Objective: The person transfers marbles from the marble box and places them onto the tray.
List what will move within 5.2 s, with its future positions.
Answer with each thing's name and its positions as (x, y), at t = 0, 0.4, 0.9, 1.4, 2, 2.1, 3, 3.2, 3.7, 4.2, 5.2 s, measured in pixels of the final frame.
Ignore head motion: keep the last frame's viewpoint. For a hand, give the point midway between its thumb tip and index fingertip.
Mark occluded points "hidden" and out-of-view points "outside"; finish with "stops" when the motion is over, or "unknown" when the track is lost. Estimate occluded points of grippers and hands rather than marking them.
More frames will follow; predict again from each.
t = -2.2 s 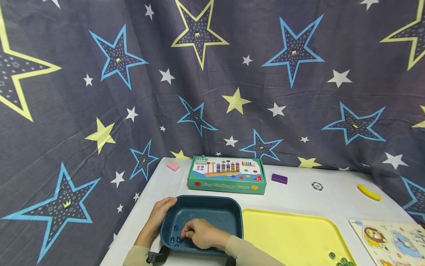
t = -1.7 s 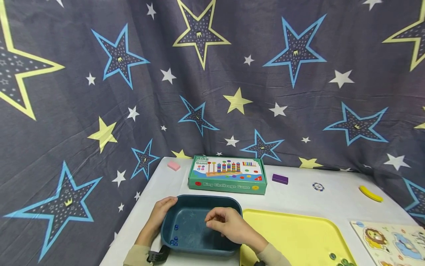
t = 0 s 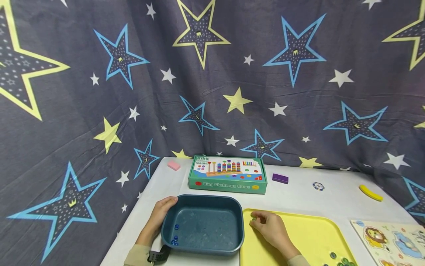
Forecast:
green glass marble: (253, 219) (279, 235) (324, 264) stops
blue glass marble: hidden hidden hidden hidden hidden hidden (179, 242) hidden hidden hidden (261, 228)
right hand: (258, 220) (256, 213) (227, 210) (197, 230) (183, 241) (182, 242) (187, 241) (196, 235) (233, 216) (267, 223) (265, 228)

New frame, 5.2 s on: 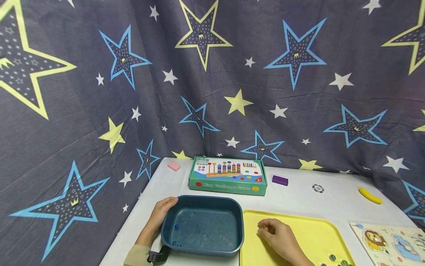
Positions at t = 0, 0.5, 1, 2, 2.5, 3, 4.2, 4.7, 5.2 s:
blue glass marble: (262, 228) (282, 239) (323, 263) stops
right hand: (265, 229) (239, 217) (201, 233) (181, 245) (183, 248) (190, 234) (257, 222) (260, 224) (260, 222)

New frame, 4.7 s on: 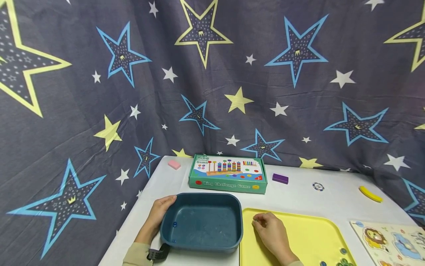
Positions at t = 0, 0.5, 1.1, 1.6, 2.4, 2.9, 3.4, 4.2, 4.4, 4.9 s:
right hand: (260, 222) (261, 221) (246, 209) (205, 219) (184, 235) (178, 240) (177, 244) (178, 244) (177, 245) (182, 232)

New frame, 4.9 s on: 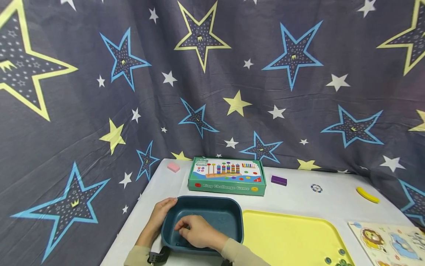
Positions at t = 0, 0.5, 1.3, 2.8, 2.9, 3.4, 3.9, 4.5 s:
right hand: (183, 233) (218, 219) (263, 217) (262, 228) (262, 228) (251, 214) (216, 217) (197, 232)

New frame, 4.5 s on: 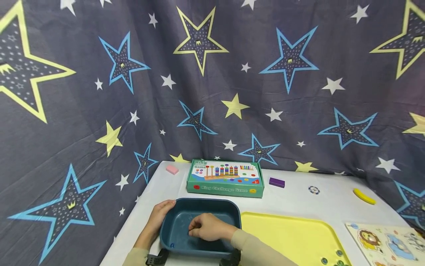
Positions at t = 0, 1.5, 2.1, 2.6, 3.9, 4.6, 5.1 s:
blue glass marble: (172, 245) hidden hidden hidden (258, 216) (258, 219) (258, 221)
right hand: (195, 234) (178, 250) (183, 240) (205, 234) (263, 215) (265, 219) (263, 223)

